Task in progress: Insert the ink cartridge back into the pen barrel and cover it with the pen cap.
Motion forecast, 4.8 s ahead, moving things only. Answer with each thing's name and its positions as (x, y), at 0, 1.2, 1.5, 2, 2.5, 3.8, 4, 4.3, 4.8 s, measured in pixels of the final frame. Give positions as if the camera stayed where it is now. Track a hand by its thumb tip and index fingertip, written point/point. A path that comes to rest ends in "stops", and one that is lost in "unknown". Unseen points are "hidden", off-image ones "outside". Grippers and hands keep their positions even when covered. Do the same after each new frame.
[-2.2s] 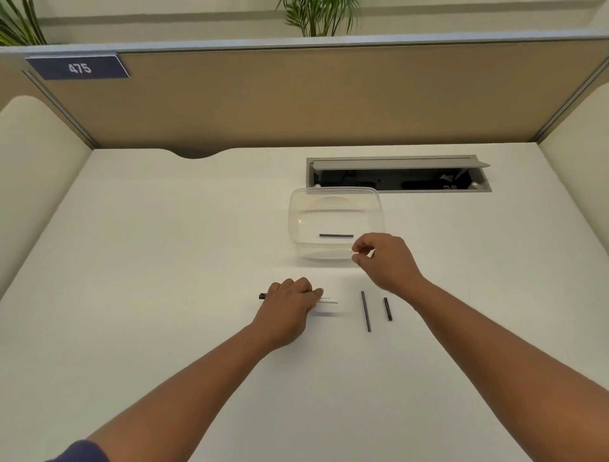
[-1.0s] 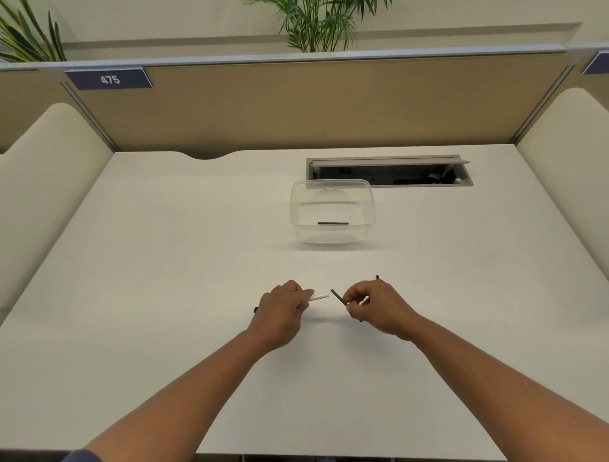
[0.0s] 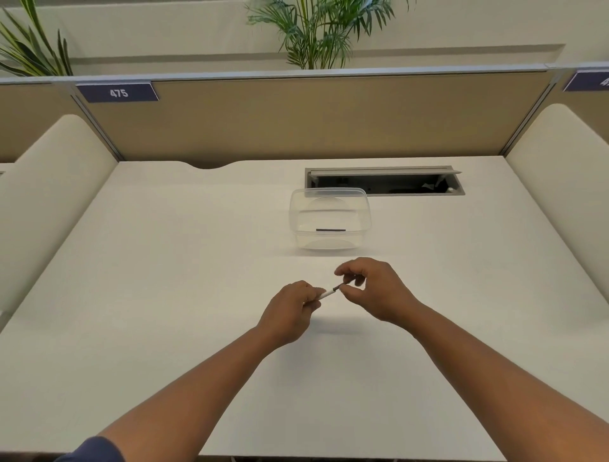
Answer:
white pen barrel: (309, 302) (315, 286) (316, 286) (316, 285) (317, 290) (315, 289) (311, 291) (314, 292) (318, 292)
black pen cap: hidden (376, 288) (372, 289) (352, 277) (341, 276) (349, 281) (348, 286) (348, 287) hidden
left hand: (315, 301)/(327, 295) (313, 289)/(321, 283) (315, 289)/(322, 283) (315, 290)/(324, 285) (318, 291)/(325, 290) (317, 289)/(326, 290) (321, 288)/(328, 292) (324, 288)/(325, 297) (327, 288)/(328, 301)
right hand: (342, 289)/(336, 273) (372, 296)/(381, 297) (376, 295)/(380, 299) (358, 283)/(360, 283) (351, 278)/(349, 276) (354, 281)/(352, 284) (351, 284)/(351, 293) stops

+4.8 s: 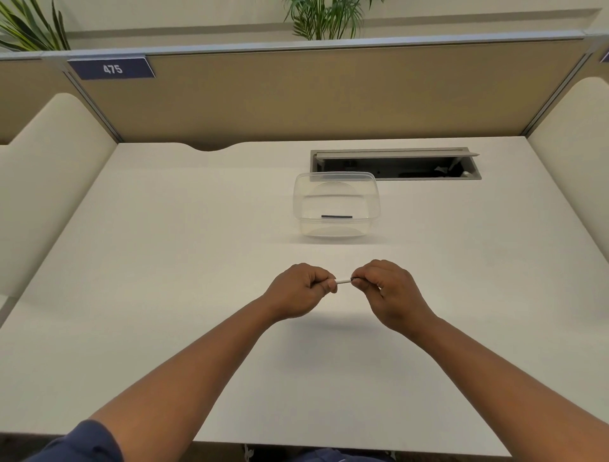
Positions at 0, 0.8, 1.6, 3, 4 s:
white pen barrel: (322, 284) (323, 287) (321, 287) (323, 300) (328, 294)
left hand: (331, 280)/(333, 293) (333, 283)/(333, 301) (337, 285)/(332, 300) (337, 295)/(334, 314) (341, 289)/(336, 306)
right hand: (357, 279)/(355, 283) (357, 283)/(353, 279) (363, 293)/(360, 302) (357, 291)/(356, 291) (364, 294)/(359, 295)

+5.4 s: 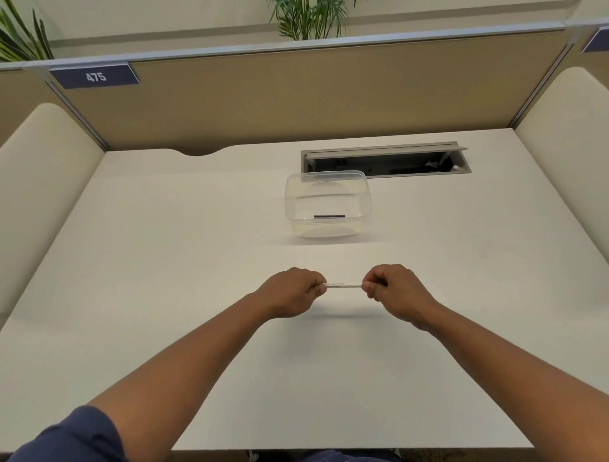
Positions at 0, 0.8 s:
left hand: (321, 284)/(314, 297) (297, 285)/(304, 284)
right hand: (368, 284)/(367, 292) (366, 280)/(362, 278)

